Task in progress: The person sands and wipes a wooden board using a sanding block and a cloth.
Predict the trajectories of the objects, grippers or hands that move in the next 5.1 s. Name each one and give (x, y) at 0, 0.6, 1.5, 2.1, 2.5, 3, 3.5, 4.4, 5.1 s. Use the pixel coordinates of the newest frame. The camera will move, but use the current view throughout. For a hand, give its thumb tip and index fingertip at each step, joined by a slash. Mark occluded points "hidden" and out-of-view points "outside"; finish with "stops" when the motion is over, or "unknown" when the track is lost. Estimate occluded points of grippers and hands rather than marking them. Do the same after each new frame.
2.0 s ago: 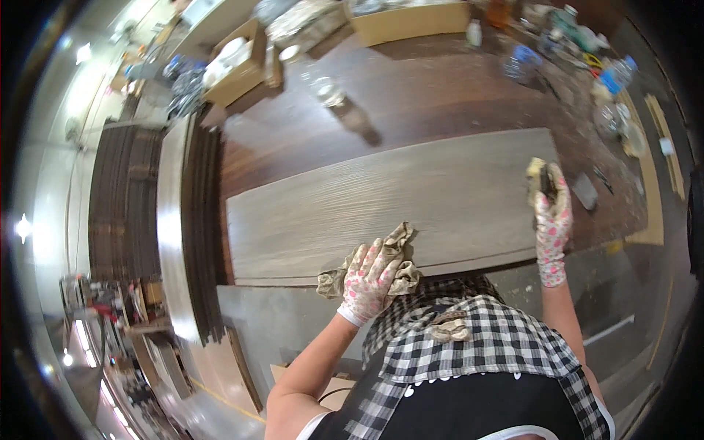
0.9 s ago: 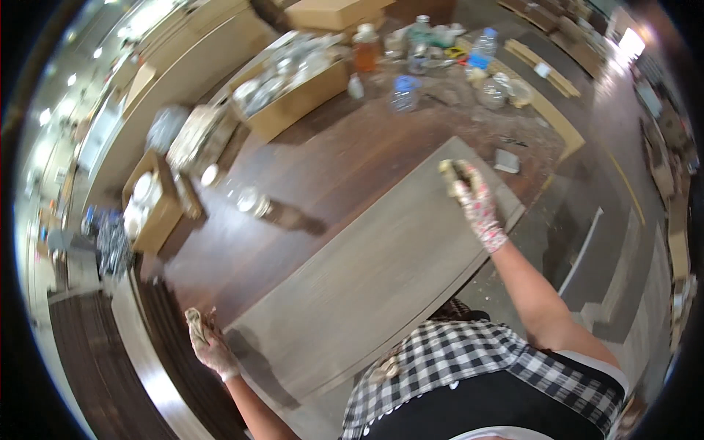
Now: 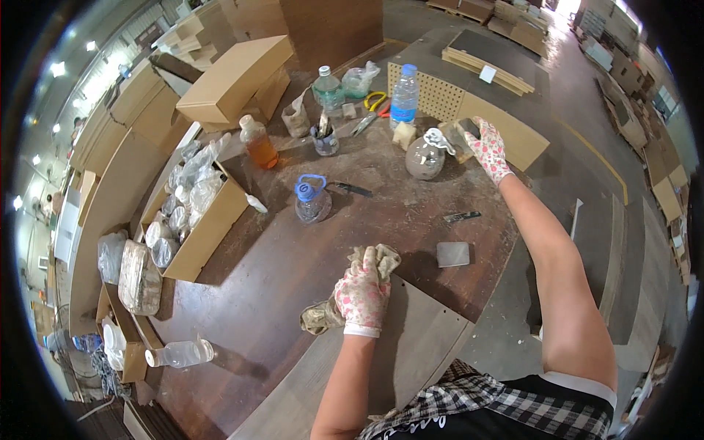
stained beige cloth: (354, 286) (373, 281) (390, 318) (376, 301) stops
small clear bottle with blue cap and handle: (312, 201) (295, 205) (280, 270) stops
bottle cap of gray filler: hidden hidden (328, 204) (351, 199) (314, 346) outside outside outside outside
thin dark scraper blade: (352, 189) hidden hidden hidden (322, 366) outside outside outside outside
left hand: (382, 274)/(367, 247) (396, 277)/(385, 255) (391, 301)/(410, 267) (362, 266)/(385, 249) (305, 367)/(307, 337) outside outside outside outside
right hand: (468, 133)/(477, 117) (303, 196)/(293, 181) (348, 177)/(347, 167) (341, 216)/(338, 199) (324, 371)/(297, 348) outside outside outside outside

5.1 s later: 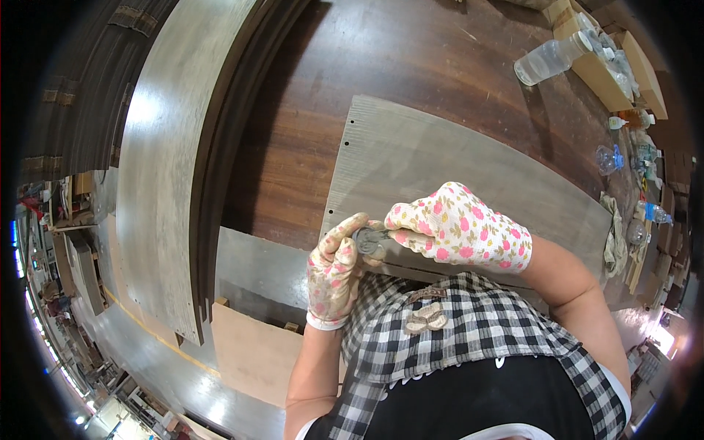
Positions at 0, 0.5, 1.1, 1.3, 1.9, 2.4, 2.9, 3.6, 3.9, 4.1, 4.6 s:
bottle cap of gray filler: (366, 240) (362, 241) (365, 241) (366, 238) (379, 224) (381, 239) (381, 239) (383, 248) stops
thin dark scraper blade: (389, 232) (390, 228) (393, 229) (392, 228) (396, 134) (380, 129) (385, 131) (381, 125) (382, 132) stops
left hand: (350, 241)/(358, 218) (345, 240)/(357, 216) (347, 238)/(361, 215) (346, 235)/(361, 212) (358, 221)/(375, 198) (358, 234)/(380, 213) (360, 234)/(381, 213) (360, 243)/(382, 219) (362, 241)/(384, 218) (362, 242)/(384, 218) (361, 237)/(383, 219)
right hand: (396, 236)/(403, 227) (395, 234)/(393, 228) (397, 237)/(392, 229) (397, 232)/(390, 226) (406, 144)/(394, 131) (404, 140)/(379, 127) (411, 142)/(384, 131) (406, 130)/(378, 127) (409, 138)/(380, 130) (408, 144)/(376, 130) (409, 148)/(378, 130)

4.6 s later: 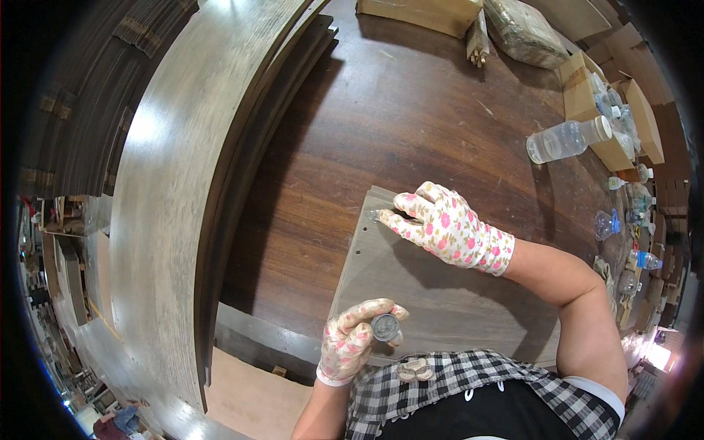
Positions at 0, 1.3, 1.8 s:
thin dark scraper blade: (385, 216) (372, 197) (384, 204)
right hand: (415, 232)/(386, 213) (395, 196)/(379, 192) (406, 207)/(386, 200)

